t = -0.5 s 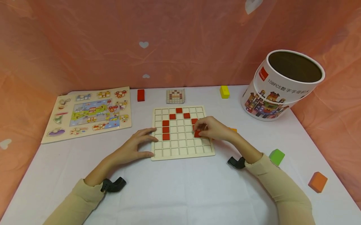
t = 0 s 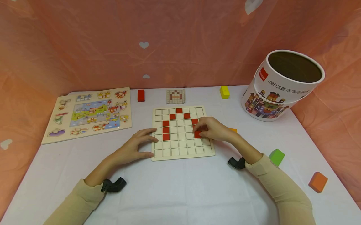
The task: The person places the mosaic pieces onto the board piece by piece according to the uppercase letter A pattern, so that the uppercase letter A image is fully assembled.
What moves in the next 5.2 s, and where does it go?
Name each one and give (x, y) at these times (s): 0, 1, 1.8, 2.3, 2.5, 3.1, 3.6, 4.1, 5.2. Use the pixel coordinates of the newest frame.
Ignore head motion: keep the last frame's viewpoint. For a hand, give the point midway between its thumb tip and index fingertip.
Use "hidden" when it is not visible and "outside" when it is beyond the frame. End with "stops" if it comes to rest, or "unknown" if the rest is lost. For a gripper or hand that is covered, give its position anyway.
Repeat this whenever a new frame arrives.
orange square mosaic tile: (234, 131) hidden (235, 132) (202, 123) (188, 121) (173, 128) stops
right hand: (194, 134) (224, 127) (229, 131) (199, 122) (185, 121) (170, 126) (171, 126) (189, 120) (222, 130)

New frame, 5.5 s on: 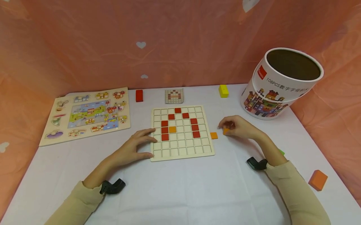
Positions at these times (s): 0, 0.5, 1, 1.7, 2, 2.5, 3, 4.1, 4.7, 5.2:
orange square mosaic tile: (226, 131) (191, 125) (180, 128) stops
orange square mosaic tile: (214, 136) (214, 136) (214, 136) (214, 136) (214, 136) (214, 135) (215, 131) (187, 128) stops
right hand: (218, 130) (188, 124) (176, 127) (185, 124) (202, 128) (209, 132) (210, 132) (184, 126) (185, 127) (189, 121)

